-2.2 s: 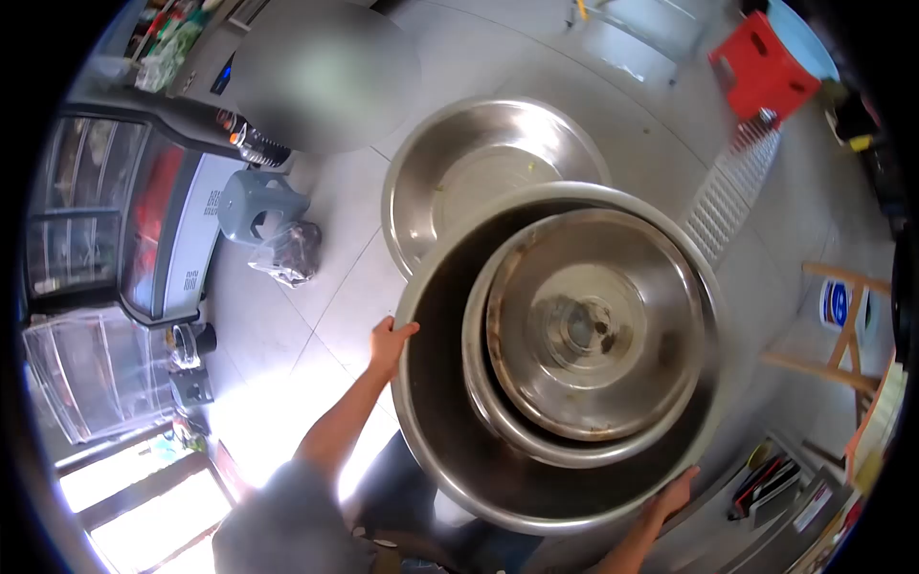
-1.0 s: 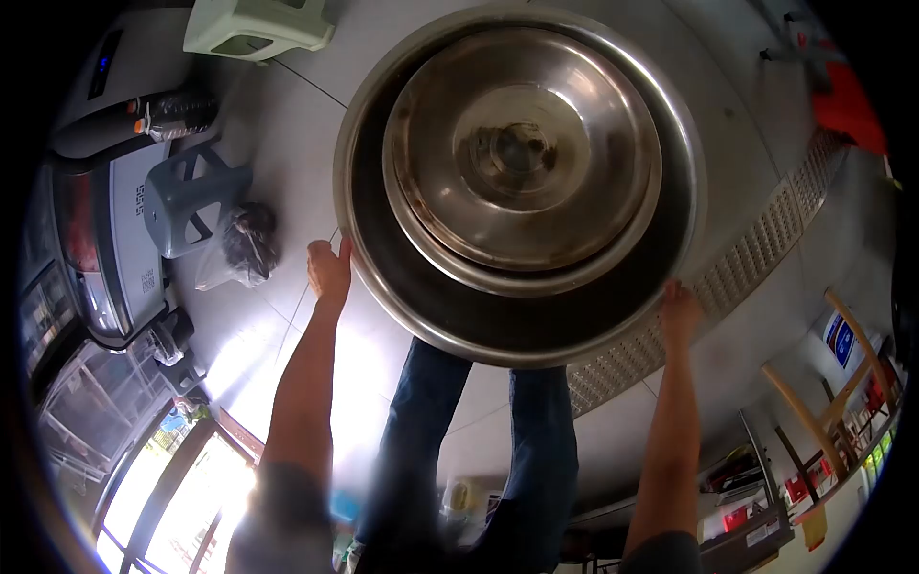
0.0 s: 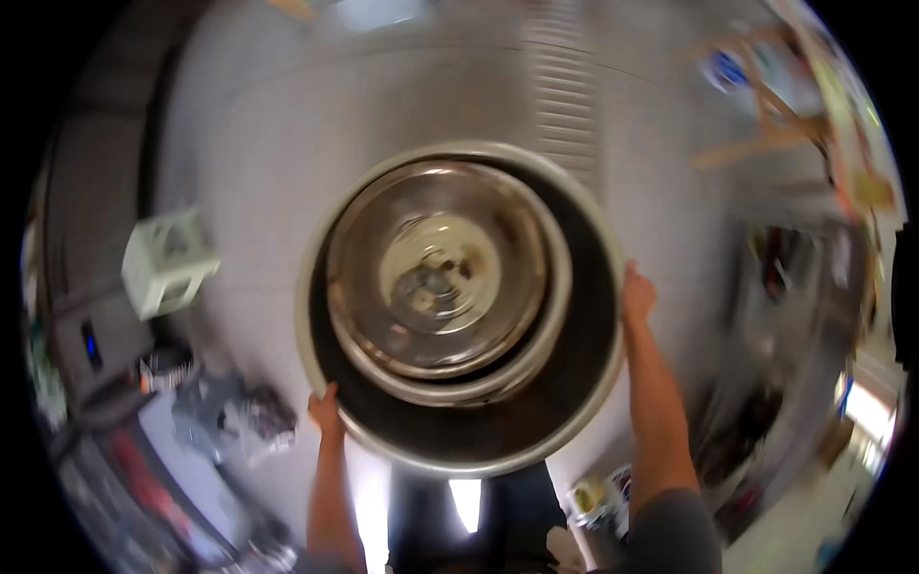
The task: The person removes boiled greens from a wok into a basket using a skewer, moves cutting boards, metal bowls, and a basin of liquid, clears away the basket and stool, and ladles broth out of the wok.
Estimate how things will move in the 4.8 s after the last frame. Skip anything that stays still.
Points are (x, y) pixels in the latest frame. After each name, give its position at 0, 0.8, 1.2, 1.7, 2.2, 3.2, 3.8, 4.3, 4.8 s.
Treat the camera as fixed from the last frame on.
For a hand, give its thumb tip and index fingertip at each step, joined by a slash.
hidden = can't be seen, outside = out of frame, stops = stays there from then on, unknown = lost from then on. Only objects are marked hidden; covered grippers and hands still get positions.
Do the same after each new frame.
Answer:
stack of nested steel bowls: (462, 309) (724, 440) (770, 405) (754, 390) (750, 386) (819, 390) stops
dark wooden cutting board: hidden (864, 327) (864, 327) (864, 327) (864, 327) (876, 324) (802, 380) (787, 398) (779, 380)
left hand: (331, 384)/(327, 387) (710, 398)/(702, 395) (787, 348)/(782, 340) (777, 354)/(772, 349) (779, 354)/(771, 349) (863, 312)/(864, 305) (753, 445)/(750, 427) (769, 404)/(771, 395) (780, 357)/(777, 353)
right hand: (627, 260)/(625, 284) (710, 473)/(693, 480) (745, 474)/(733, 475) (729, 449)/(722, 447) (729, 435)/(724, 432) (859, 360)/(854, 350) (800, 413)/(797, 402) (766, 436)/(763, 427) (763, 405)/(760, 399)

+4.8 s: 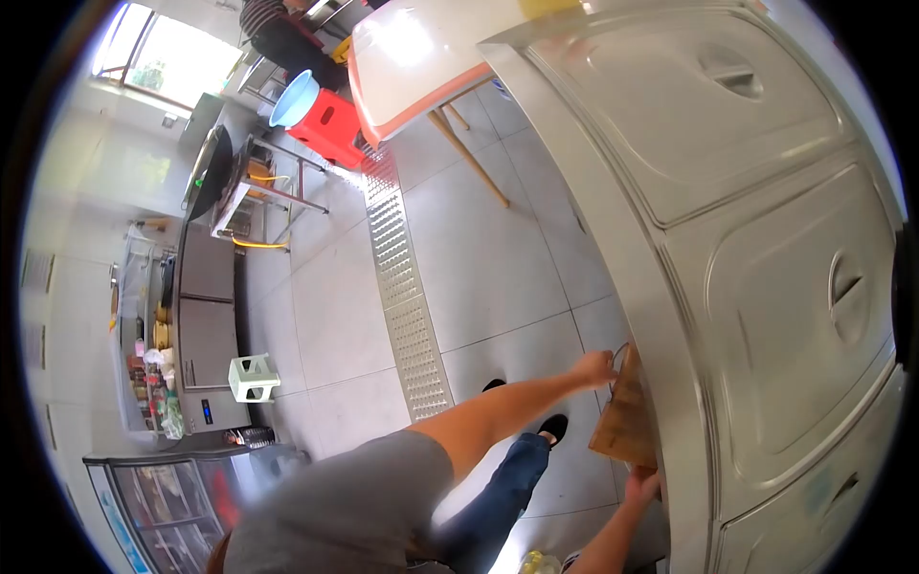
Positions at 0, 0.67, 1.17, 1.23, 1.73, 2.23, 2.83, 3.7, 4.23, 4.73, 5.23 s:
left hand: (611, 377)/(609, 372) (380, 400)/(382, 399) (302, 412)/(304, 415) (311, 406)/(314, 409) (307, 428)/(317, 435) (257, 409)/(257, 410) (216, 377)/(220, 381) (195, 284)/(200, 288) (192, 237)/(195, 241) (185, 186)/(191, 188) (191, 173)/(195, 174)
right hand: (666, 462)/(660, 452) (543, 423)/(538, 430) (408, 337)/(416, 340) (400, 331)/(410, 335) (256, 236)/(261, 237) (254, 293)/(258, 287) (190, 299)/(194, 295) (191, 252)/(195, 250) (193, 211)/(196, 211) (213, 146)/(213, 149) (212, 128)/(218, 127)

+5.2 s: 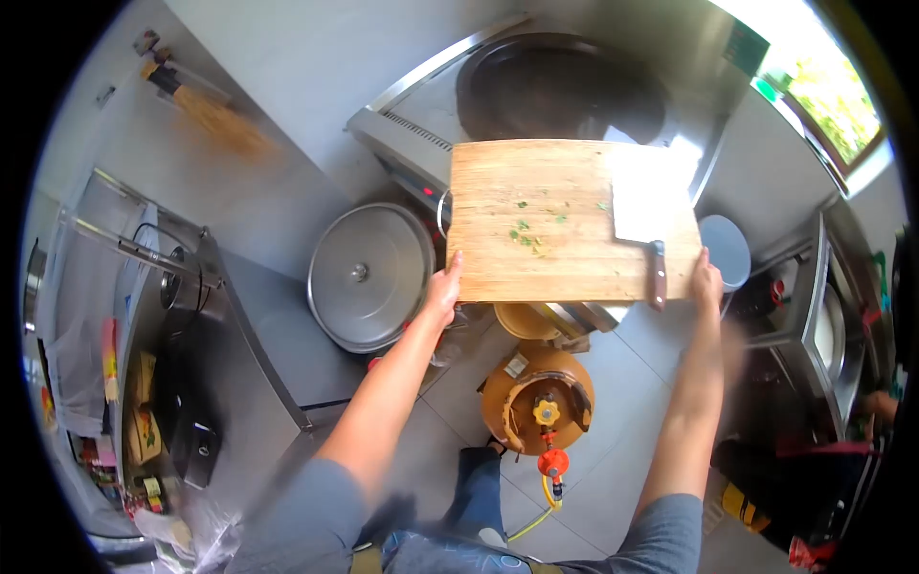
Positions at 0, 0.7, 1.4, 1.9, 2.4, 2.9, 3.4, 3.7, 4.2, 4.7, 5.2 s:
light wooden cutting board with scraps: (572, 221) (415, 394) (245, 493) (216, 471) (251, 448) stops
cleaver with wooden handle: (646, 212) (515, 366) (255, 453) (229, 430) stops
left hand: (461, 252)/(469, 266) (340, 455)/(356, 455) (276, 560)/(286, 558) (261, 540)/(268, 536) (251, 522)/(266, 518) (389, 537)/(390, 530) outside/(558, 566) (575, 569)/(594, 549) (640, 509)/(627, 501) (669, 420)/(666, 423) (839, 327)/(836, 324)
right hand: (703, 250)/(702, 266) (630, 391)/(620, 397) (285, 425)/(311, 426) (240, 407)/(253, 400) (311, 474)/(317, 465) (524, 555)/(525, 557) outside outside (752, 498)/(747, 494) (792, 481)/(790, 479) (849, 385)/(846, 388)

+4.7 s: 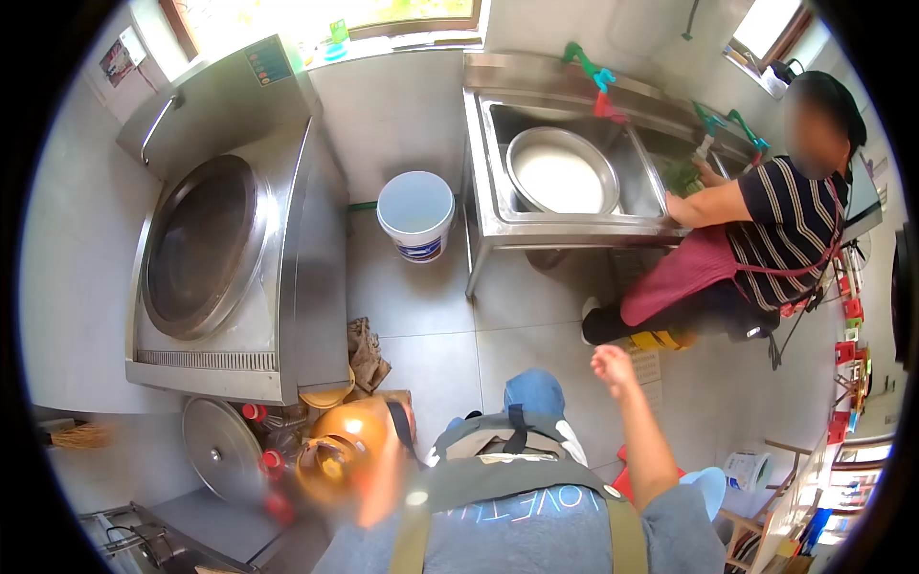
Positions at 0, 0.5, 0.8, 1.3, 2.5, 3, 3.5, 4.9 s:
steel basin of milky liquid: (561, 174) (561, 174) (561, 171) (564, 147) (277, 258) (180, 338) (162, 348) hidden
left hand: (406, 411)/(406, 415) (514, 178)/(513, 177) (521, 181)/(508, 179) (526, 142)/(513, 148) (263, 337)/(266, 346) (196, 399)/(201, 405) (172, 405)/(174, 406) (528, 413)/(525, 397)
right hand: (600, 350)/(598, 349) (625, 184)/(627, 188) (612, 177)/(614, 187) (624, 157)/(615, 171) (316, 147)/(322, 166) (165, 255)/(177, 264) (146, 276)/(158, 284) outside

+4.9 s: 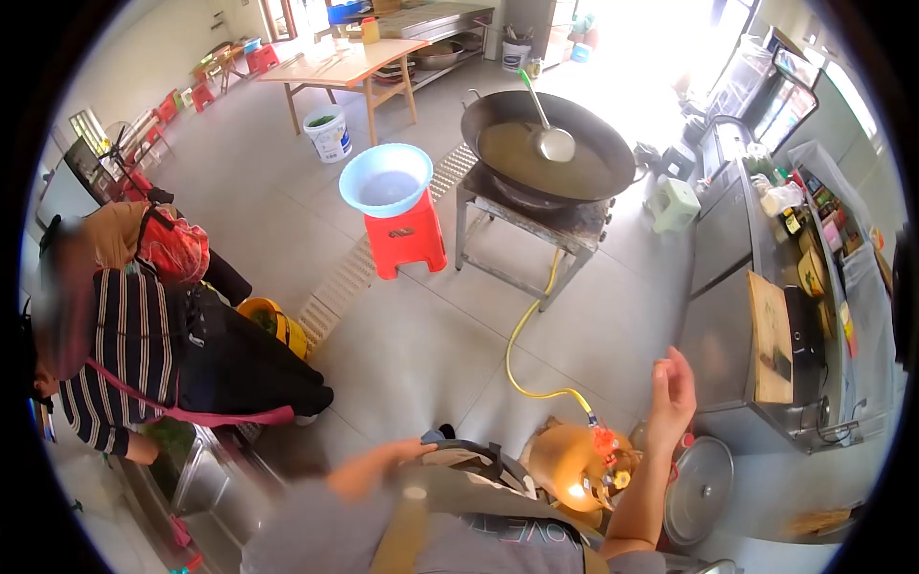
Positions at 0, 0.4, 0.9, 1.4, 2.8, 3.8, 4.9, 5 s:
light blue plastic basket: (386, 179) (386, 179) (386, 179) (386, 179) (280, 243) (239, 168) (238, 152) (251, 134)
red plastic stool: (405, 238) (405, 238) (405, 238) (405, 238) (378, 173) (296, 136) (210, 89) (210, 89)
left hand: (437, 448)/(428, 453) (426, 370)/(434, 393) (398, 305)/(393, 321) (351, 236)/(354, 249) (272, 276)/(277, 281) (240, 184)/(242, 189) (227, 173)/(228, 174) (233, 157)/(234, 158)
right hand: (661, 369)/(671, 351) (650, 212)/(652, 203) (528, 66)/(537, 61) (528, 63)/(539, 59) (407, 181)/(401, 187) (332, 144)/(329, 152) (283, 143)/(285, 147) (312, 132)/(312, 135)

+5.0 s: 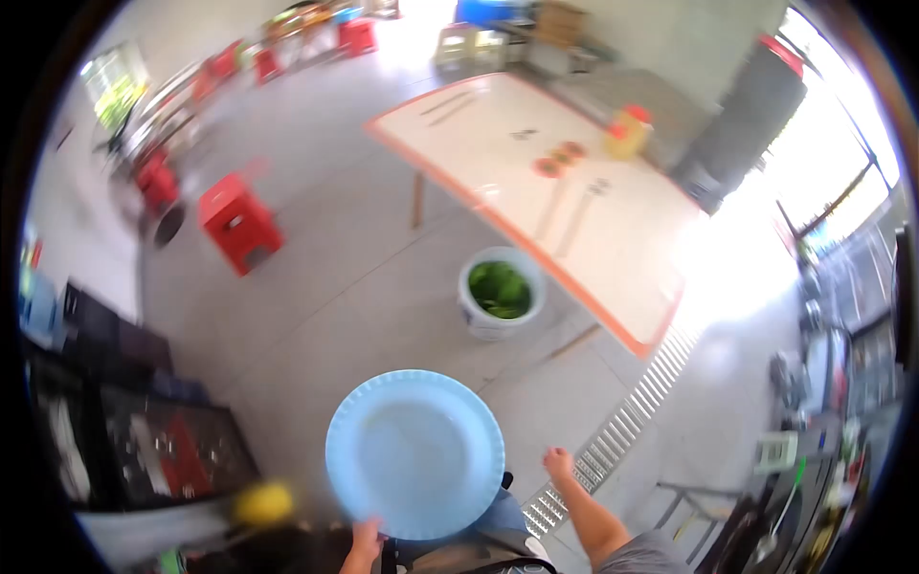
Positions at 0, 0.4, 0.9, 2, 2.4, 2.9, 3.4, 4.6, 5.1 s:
light blue plastic basket: (415, 453) (637, 348) (636, 264) (649, 267) (649, 267) (649, 267) (649, 267) hidden hidden
steel ladle with green handle: hidden hidden hidden (787, 533) (759, 568) outside outside hidden hidden
left hand: (381, 515)/(381, 512) (571, 417)/(569, 415) (618, 305)/(612, 309) (690, 448)/(689, 455) (674, 463)/(665, 467) (672, 529)/(662, 533) (663, 561)/(655, 562) outside outside
right hand: (549, 448)/(547, 451) (623, 547)/(616, 550) (682, 517)/(675, 518) (814, 493)/(811, 493) outside outside unknown

